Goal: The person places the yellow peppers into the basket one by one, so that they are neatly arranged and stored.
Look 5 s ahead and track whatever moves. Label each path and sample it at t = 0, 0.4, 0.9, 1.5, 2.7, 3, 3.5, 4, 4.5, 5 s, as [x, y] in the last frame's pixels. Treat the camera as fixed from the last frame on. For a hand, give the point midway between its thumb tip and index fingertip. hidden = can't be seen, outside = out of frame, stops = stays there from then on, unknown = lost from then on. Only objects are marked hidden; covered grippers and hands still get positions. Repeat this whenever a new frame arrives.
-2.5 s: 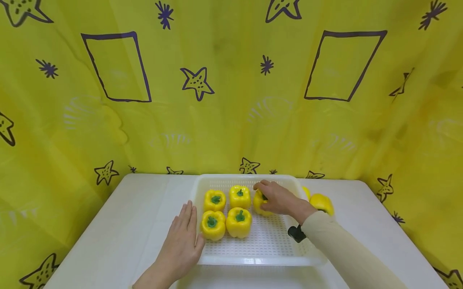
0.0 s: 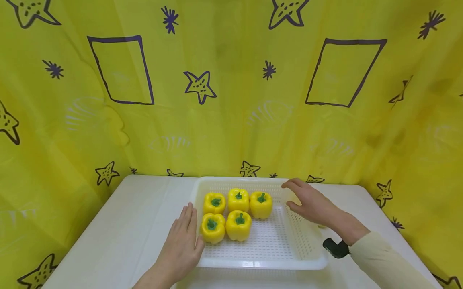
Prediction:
right hand: [288, 197] [301, 195] [314, 195] [318, 205] [313, 209] [312, 207] [313, 211] [319, 211] [323, 209] [323, 215]

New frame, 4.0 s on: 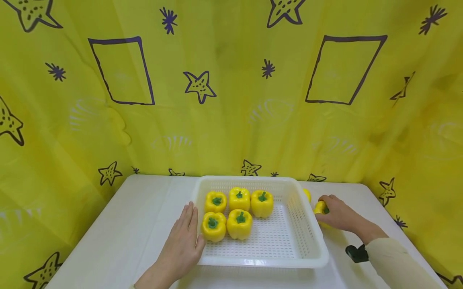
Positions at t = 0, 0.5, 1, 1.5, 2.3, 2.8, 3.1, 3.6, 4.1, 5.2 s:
yellow bell pepper: [322, 213] [324, 213] [324, 217] [325, 217] [324, 220] [326, 221] [325, 216] [324, 208] [317, 201] [303, 190]
right hand: [320, 210] [324, 208] [324, 213] [323, 214] [323, 217] [326, 218] [326, 214] [324, 207] [319, 202] [304, 193]

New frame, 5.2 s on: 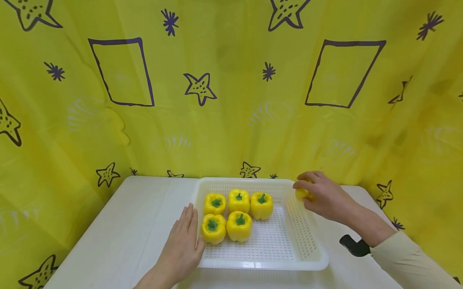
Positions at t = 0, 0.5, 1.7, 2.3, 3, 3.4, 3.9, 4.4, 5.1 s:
yellow bell pepper: [304, 193] [292, 199] [269, 215] [264, 224] stops
right hand: [304, 195] [292, 201] [271, 219] [266, 227] [264, 230] [262, 228] [264, 223] [273, 218] [292, 206]

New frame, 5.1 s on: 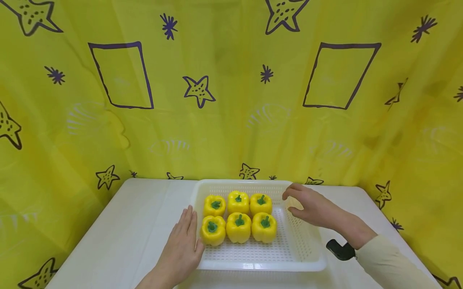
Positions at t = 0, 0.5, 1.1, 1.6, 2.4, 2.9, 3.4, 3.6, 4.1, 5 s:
yellow bell pepper: [306, 200] [306, 200] [306, 200] [307, 202] [308, 203] [310, 203] [313, 207] [313, 207] [314, 207] [317, 205]
right hand: [291, 207] [304, 198] [310, 201] [302, 204] [306, 206] [307, 204] [308, 208] [308, 208] [308, 211] [316, 201]

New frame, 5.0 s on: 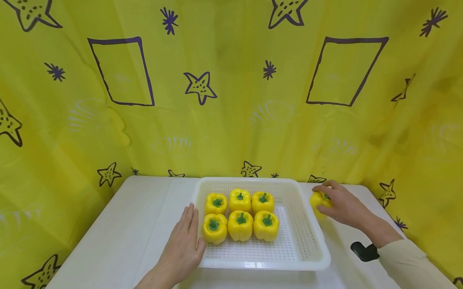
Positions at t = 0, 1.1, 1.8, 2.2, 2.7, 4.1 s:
yellow bell pepper: [320, 204] [310, 191] [296, 199] [291, 204] [287, 210] [284, 215]
right hand: [319, 200] [311, 188] [296, 196] [291, 203] [287, 209] [288, 216]

